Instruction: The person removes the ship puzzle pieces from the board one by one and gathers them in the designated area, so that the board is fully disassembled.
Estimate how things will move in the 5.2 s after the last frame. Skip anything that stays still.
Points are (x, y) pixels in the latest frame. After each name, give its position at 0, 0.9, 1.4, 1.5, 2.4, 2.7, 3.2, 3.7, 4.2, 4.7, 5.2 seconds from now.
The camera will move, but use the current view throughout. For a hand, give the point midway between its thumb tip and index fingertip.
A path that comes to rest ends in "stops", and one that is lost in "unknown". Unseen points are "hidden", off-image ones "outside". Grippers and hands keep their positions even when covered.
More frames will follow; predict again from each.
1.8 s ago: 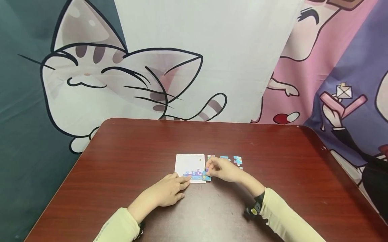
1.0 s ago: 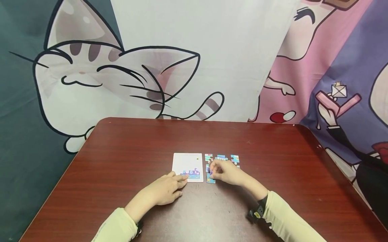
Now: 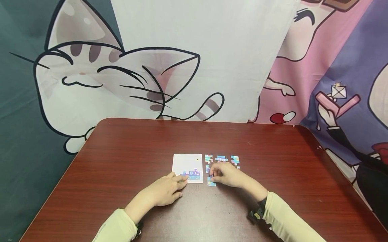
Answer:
right hand: (211, 179) (205, 173) (197, 170) (194, 169) (181, 172) (184, 175) (184, 175) (184, 174) (185, 174) (185, 171) (188, 168)

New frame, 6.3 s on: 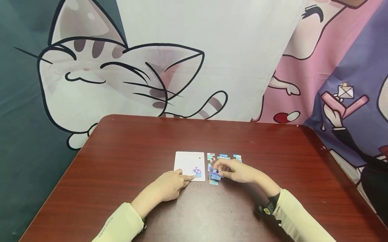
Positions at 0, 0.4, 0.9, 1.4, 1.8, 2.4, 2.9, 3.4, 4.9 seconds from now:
wide blue and purple edge puzzle piece: (216, 176) (222, 178) (227, 180) (227, 181) stops
right hand: (216, 174) (222, 176) (227, 178) (229, 181) (229, 181) (229, 181) (228, 178) (225, 175) (196, 172)

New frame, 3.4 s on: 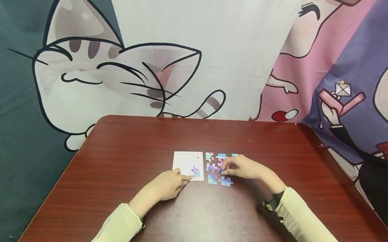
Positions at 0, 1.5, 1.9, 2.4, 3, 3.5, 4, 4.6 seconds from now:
purple and blue corner puzzle piece: (196, 173) (196, 172) (195, 172) (195, 172) (195, 172) (201, 169) (212, 171) (226, 175)
right hand: (224, 174) (194, 172) (193, 173) (194, 173) (194, 172) (201, 169) (211, 171) (228, 177)

